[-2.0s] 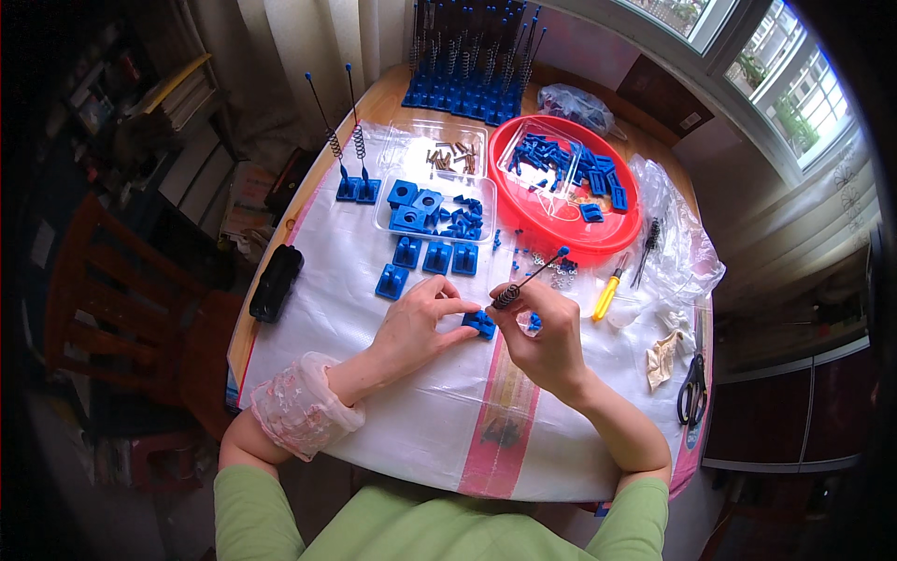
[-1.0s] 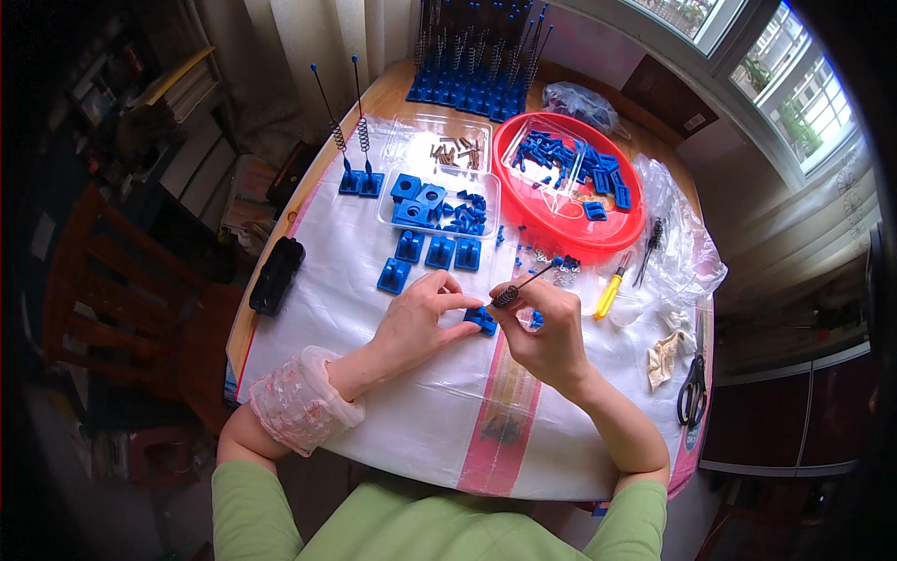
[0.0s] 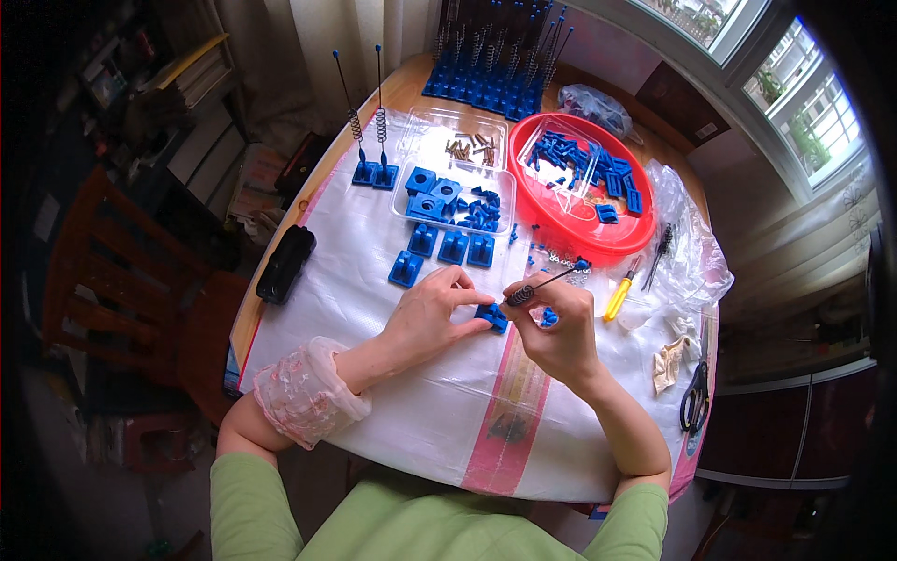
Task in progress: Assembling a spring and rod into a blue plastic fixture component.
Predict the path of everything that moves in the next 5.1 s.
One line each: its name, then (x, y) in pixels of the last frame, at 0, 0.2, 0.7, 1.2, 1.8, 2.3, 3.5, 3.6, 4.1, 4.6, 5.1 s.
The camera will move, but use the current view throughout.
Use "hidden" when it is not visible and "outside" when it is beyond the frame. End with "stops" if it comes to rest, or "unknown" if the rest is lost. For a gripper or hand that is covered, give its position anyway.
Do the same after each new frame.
metal spring rod with blue tip: (538, 286) (537, 288) (546, 283) (547, 284) (550, 284) (547, 286) (544, 287) (544, 286) (540, 282) (530, 280) (503, 277)

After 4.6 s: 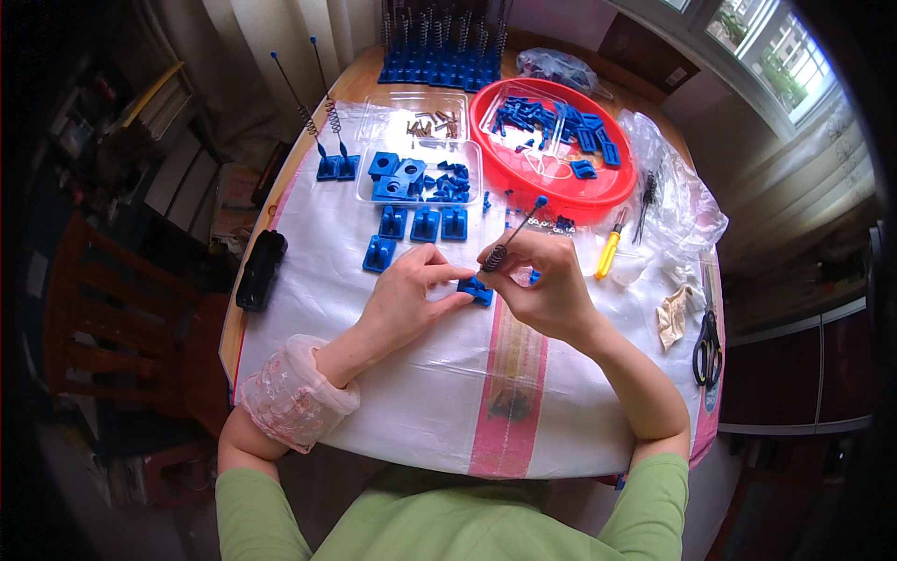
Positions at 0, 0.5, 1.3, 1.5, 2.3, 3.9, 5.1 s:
metal spring rod with blue tip: (506, 244) (478, 246) (492, 246) (510, 247) (508, 248) (516, 243) (524, 249)

